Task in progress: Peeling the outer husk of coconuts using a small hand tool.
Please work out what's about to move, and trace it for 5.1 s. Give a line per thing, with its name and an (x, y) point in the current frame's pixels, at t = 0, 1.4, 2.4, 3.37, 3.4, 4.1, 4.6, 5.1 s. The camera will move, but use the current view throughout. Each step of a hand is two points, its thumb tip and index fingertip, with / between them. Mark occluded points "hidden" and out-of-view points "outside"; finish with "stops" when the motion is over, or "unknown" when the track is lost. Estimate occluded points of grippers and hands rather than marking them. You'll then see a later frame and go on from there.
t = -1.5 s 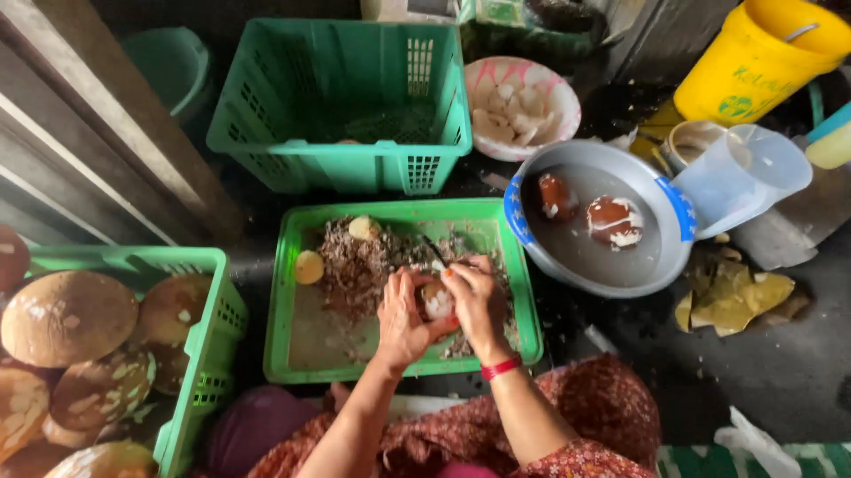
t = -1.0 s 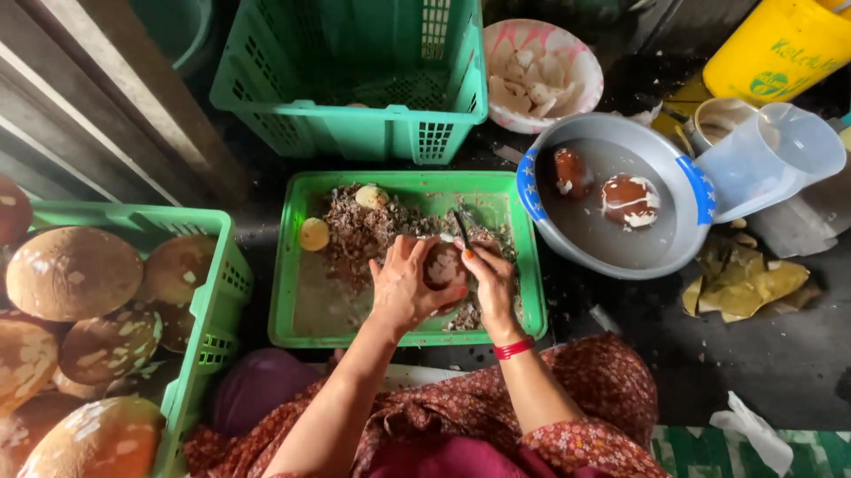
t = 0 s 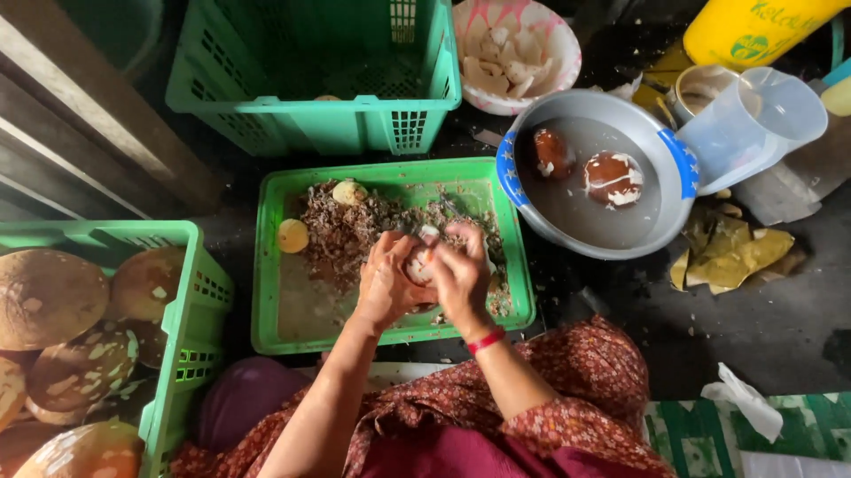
black hand peeler: hidden (435, 213) (456, 214) (433, 227) (434, 228) (415, 208) (403, 226) (416, 218)
white speckled coconut piece: (420, 266) (428, 266) (431, 272) (439, 267) (440, 269) (430, 255) (431, 260) (431, 264)
left hand: (439, 292)/(424, 238) (451, 298)/(431, 243) (451, 297)/(435, 239) (452, 292)/(431, 243) (454, 293)/(430, 242) (451, 277)/(417, 248) stops
right hand: (425, 249)/(426, 244) (434, 237)/(439, 242) (449, 240)/(449, 234) (439, 245)/(437, 244) (441, 244)/(438, 242) (426, 229)/(430, 223) (417, 239)/(418, 228) (430, 227)/(434, 228)

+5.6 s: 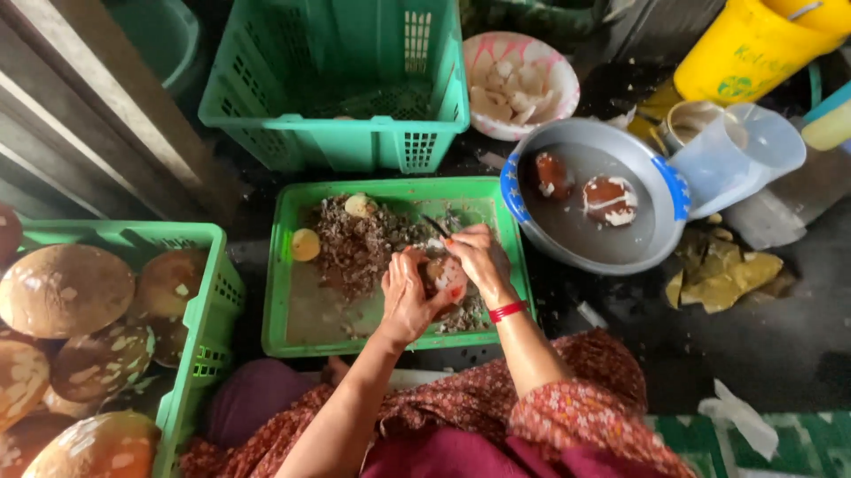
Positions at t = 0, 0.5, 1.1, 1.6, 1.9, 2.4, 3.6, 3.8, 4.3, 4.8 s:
black hand peeler: (439, 230) (446, 229) (469, 254) (484, 264) (474, 242) (418, 279) (425, 278) hidden hidden hidden
left hand: (461, 297)/(426, 269) (460, 295)/(425, 266) (448, 289)/(412, 259) (458, 292)/(430, 245) (461, 315)/(436, 245) (455, 313)/(443, 253) (461, 316)/(437, 254) (461, 315)/(440, 258) (455, 313)/(441, 261) (453, 313)/(441, 262)
right hand: (440, 244)/(446, 252) (448, 250)/(445, 254) (465, 278)/(458, 265) (477, 270)/(473, 266) (470, 260)/(465, 252) (435, 280)/(435, 277) (448, 287)/(446, 285) (455, 265)/(453, 264) (443, 268)/(445, 266) (447, 262)/(460, 243)

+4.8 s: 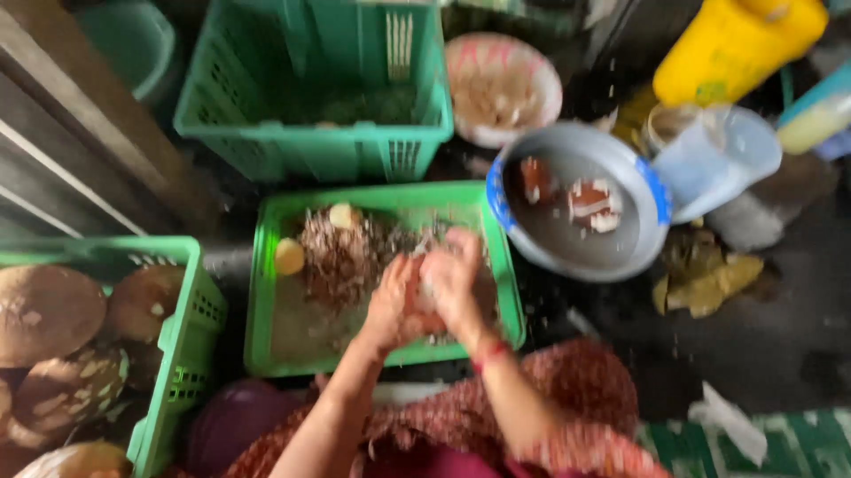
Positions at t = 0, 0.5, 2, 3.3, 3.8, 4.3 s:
black hand peeler: hidden (446, 240) (421, 230) (424, 234) (463, 226) (457, 230)
white speckled coconut piece: (425, 284) (442, 284) (436, 273) (439, 278) (434, 278) (440, 275)
left hand: (440, 308)/(426, 257) (460, 317)/(425, 260) (459, 302)/(420, 260) (458, 302)/(428, 271) (446, 297)/(417, 267) (461, 304)/(434, 258)
right hand: (432, 257)/(445, 238) (458, 250)/(452, 249) (439, 246)/(442, 245) (436, 251)/(439, 250) (457, 238)/(452, 234) (454, 245)/(451, 246)

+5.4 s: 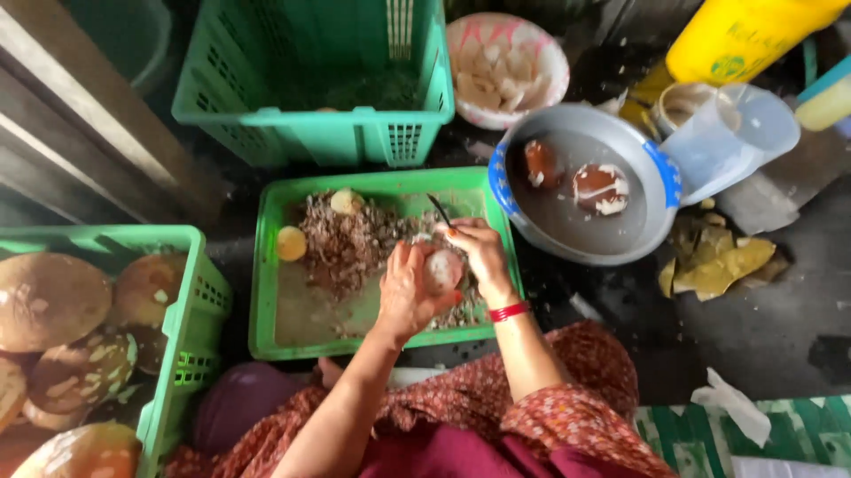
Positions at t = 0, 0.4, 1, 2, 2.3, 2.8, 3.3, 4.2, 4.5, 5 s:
black hand peeler: (441, 214) (452, 229) (455, 259) (593, 222) (605, 210) (597, 216) (600, 211) (494, 239) (443, 270) (502, 248)
whole brown shelled coconut: hidden hidden hidden (416, 271) (416, 271) (416, 271) (416, 271) (398, 272) (390, 267) (420, 277)
white speckled coconut piece: (443, 268) (442, 276) (434, 266) (491, 222) (543, 211) (532, 144) (518, 59) (481, 87) stops
brown-skinned coconut piece: hidden hidden hidden hidden hidden hidden (484, 283) (484, 283) (477, 267) (463, 236)
left hand: (460, 296)/(434, 248) (444, 302)/(430, 250) (455, 294)/(429, 228) (516, 251)/(495, 184) (547, 215)/(554, 196) (541, 223)/(534, 225) (554, 107)/(512, 63) (418, 300)/(368, 234) (413, 291)/(355, 248) (432, 304)/(384, 260)
right hand: (443, 233)/(444, 230) (459, 243)/(455, 244) (456, 270)/(454, 265) (603, 193)/(593, 191) (617, 196)/(606, 190) (610, 197)/(599, 193) (612, 195)/(603, 186) (484, 261)/(483, 248) (453, 280)/(445, 268) (488, 233)/(492, 225)

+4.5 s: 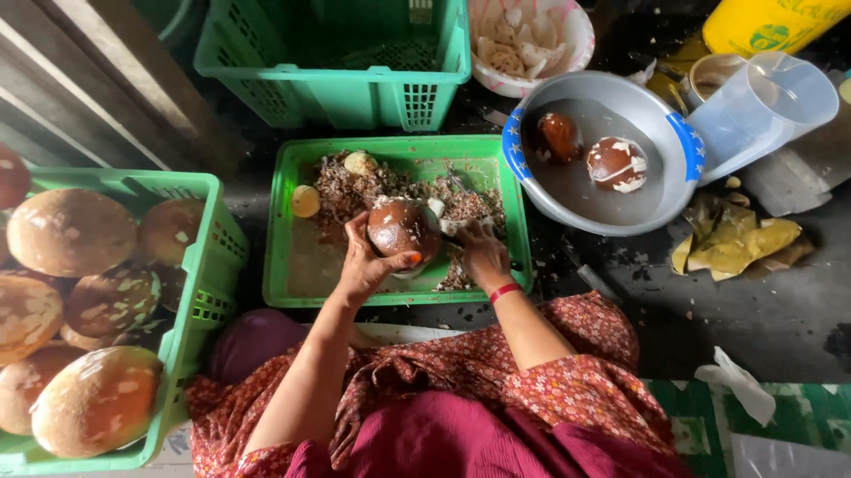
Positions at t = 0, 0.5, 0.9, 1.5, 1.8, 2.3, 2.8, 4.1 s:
black hand peeler: (455, 242) (514, 218) (505, 190) (465, 194) (447, 214) (450, 198) (452, 183) hidden
whole brown shelled coconut: (403, 231) (431, 242) (439, 249) (441, 246) (436, 249) (440, 249) (441, 243) (433, 242)
brown-skinned coconut piece: (488, 237) (477, 202) (465, 222) (447, 228) (438, 233) (446, 229) (448, 226) (439, 235)
left hand: (423, 253)/(369, 211) (440, 266)/(397, 224) (456, 238)/(451, 214) (458, 241)/(439, 209) (463, 252)/(444, 217) (459, 251)/(440, 218) (462, 252)/(440, 223) (462, 243)/(432, 228)
right hand: (464, 252)/(458, 240) (502, 203)/(507, 195) (480, 211)/(488, 195) (466, 217)/(462, 213) (457, 226)/(452, 233) (461, 211)/(461, 213) (453, 211)/(462, 209) (442, 206)/(445, 204)

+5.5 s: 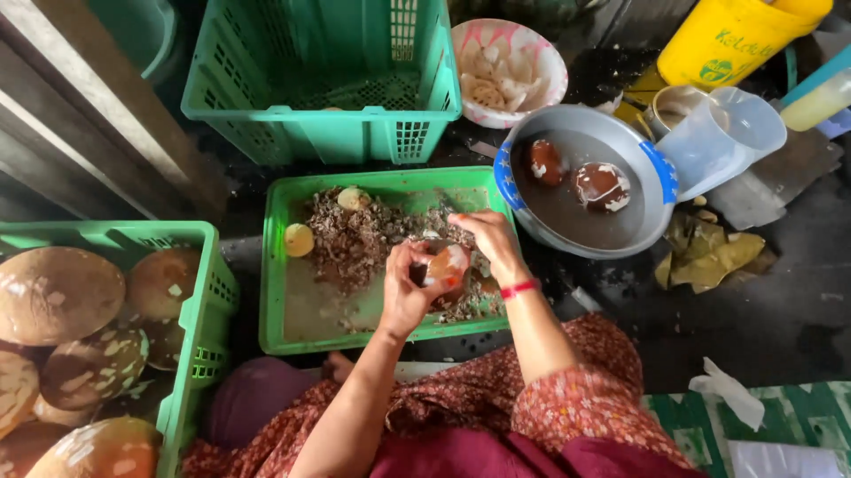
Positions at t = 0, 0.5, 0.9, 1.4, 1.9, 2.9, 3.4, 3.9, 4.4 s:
black hand peeler: hidden hidden (444, 237) hidden hidden (466, 215) (446, 220) (478, 239) (443, 233)
left hand: (459, 282)/(430, 265) (454, 289)/(443, 255) (454, 292)/(444, 257) (455, 291)/(444, 255) (455, 291)/(444, 257) (453, 287)/(442, 253) (455, 284)/(443, 251) (446, 268)/(425, 241) (462, 291)/(443, 232)
right hand: (449, 219)/(444, 218) (467, 245)/(464, 243) (452, 247)/(456, 246) (457, 246)/(457, 243) (451, 239)/(455, 235) (466, 238)/(459, 230) (449, 227)/(449, 230) (477, 254)/(466, 249) (456, 252)/(452, 252)

